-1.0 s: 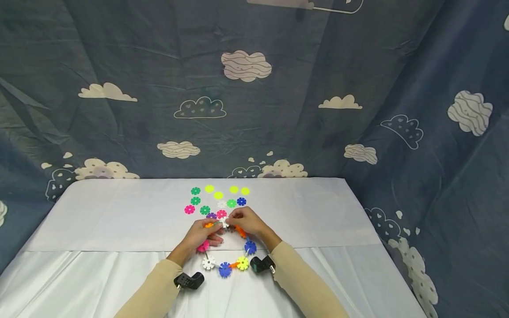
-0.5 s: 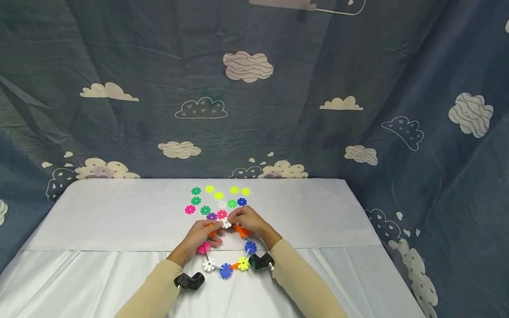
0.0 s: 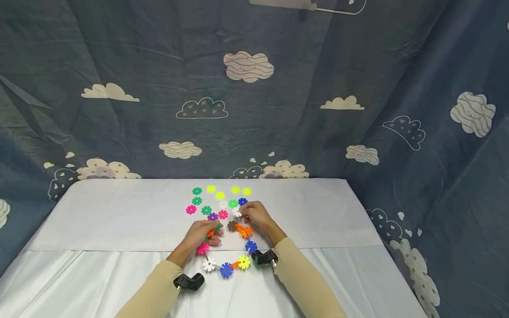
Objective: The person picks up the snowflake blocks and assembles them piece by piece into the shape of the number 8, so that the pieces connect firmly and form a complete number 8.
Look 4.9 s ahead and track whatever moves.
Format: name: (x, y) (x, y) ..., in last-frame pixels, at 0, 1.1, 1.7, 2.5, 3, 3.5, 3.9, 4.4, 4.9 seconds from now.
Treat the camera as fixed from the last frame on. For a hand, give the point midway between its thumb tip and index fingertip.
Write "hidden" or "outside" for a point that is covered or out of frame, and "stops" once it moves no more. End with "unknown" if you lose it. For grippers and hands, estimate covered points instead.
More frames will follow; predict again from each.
multicolored snowflake block ring assembly: (227, 248) (228, 246) (228, 248) (229, 252) (230, 242) (219, 242) (215, 236) (208, 233) (206, 234)
white snowflake block: (237, 212) hidden hidden (253, 213) stops
left hand: (229, 223) (227, 222) (230, 225) (230, 231) (227, 223) (224, 221) (220, 211) (229, 224) (230, 218)
right hand: (247, 211) (238, 225) (235, 227) (233, 233) (240, 223) (240, 230) (240, 229) (236, 226) (235, 228)

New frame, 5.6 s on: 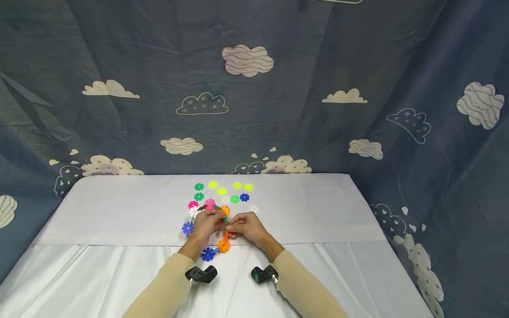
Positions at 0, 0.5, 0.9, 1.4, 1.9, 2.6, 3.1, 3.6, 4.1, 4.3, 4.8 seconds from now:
white snowflake block: (254, 208) (255, 208) (255, 208) (246, 209) (223, 204) (222, 204) (223, 207) (222, 207) (220, 205) stops
right hand: (235, 225) (242, 219) (259, 208) (252, 204) (230, 197) (228, 199) (231, 205) (229, 206) (233, 200) (233, 207) (232, 208)

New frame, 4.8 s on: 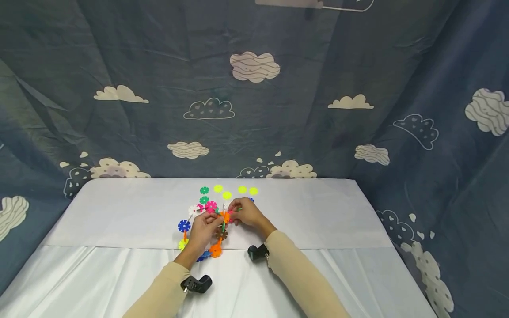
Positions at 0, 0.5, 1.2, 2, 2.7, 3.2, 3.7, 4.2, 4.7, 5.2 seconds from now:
multicolored snowflake block ring assembly: (204, 231) (205, 231) (205, 233) (204, 233) (204, 236) (217, 248) (227, 257) stops
white snowflake block: (224, 208) (224, 207) (226, 210) (224, 210) (223, 210) (219, 218) (222, 226) stops
pink snowflake block: (231, 215) (227, 197) (224, 202) (224, 202) (222, 202) (214, 211) (216, 221) stops
light green snowflake block: (239, 208) (239, 208) (239, 208) (239, 208) (239, 208) (239, 208) (237, 206) (235, 210) (223, 210) (218, 213)
left hand: (230, 217) (231, 216) (231, 218) (218, 208) (227, 204) (222, 215) (223, 223) stops
right hand: (237, 211) (235, 194) (232, 199) (235, 199) (232, 200) (245, 201) (246, 207) (247, 209) (232, 205) (227, 209)

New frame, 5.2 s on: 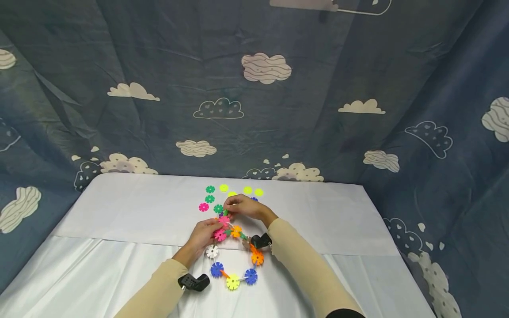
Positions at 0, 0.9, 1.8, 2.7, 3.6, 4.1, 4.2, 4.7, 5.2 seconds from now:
multicolored snowflake block ring assembly: (235, 257) (234, 260) (239, 260) (241, 261) stops

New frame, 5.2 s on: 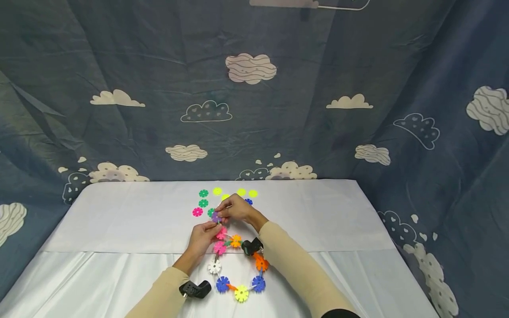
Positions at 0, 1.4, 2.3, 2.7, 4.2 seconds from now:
multicolored snowflake block ring assembly: (238, 267) (240, 253) (251, 243) stops
purple snowflake block: (216, 218) (201, 222) (205, 224) (207, 227) (209, 227)
dark blue snowflake block: (249, 201) (247, 202) (230, 204) (215, 215) (206, 221)
left hand: (230, 224) (210, 223) (214, 225) stops
right hand: (225, 213) (254, 203) (239, 203) (224, 210) (212, 214)

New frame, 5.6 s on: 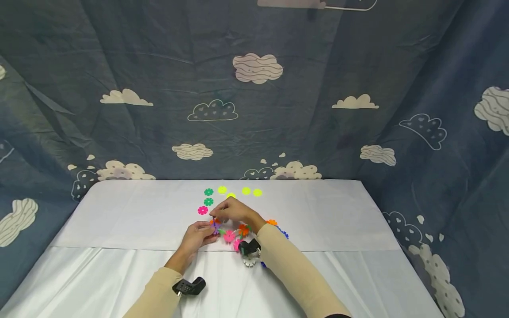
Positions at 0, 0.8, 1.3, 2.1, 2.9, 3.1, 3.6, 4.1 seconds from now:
light green snowflake block: (222, 233) (221, 238) (222, 238) (222, 239) (226, 242) stops
purple snowflake block: (216, 231) (213, 237) (215, 235) (215, 236) (218, 240) stops
dark blue snowflake block: hidden (209, 227) (212, 227) hidden (214, 233) stops
right hand: (219, 213) (225, 223) (224, 210) (218, 215) (225, 208) (228, 208) (228, 216) (224, 212)

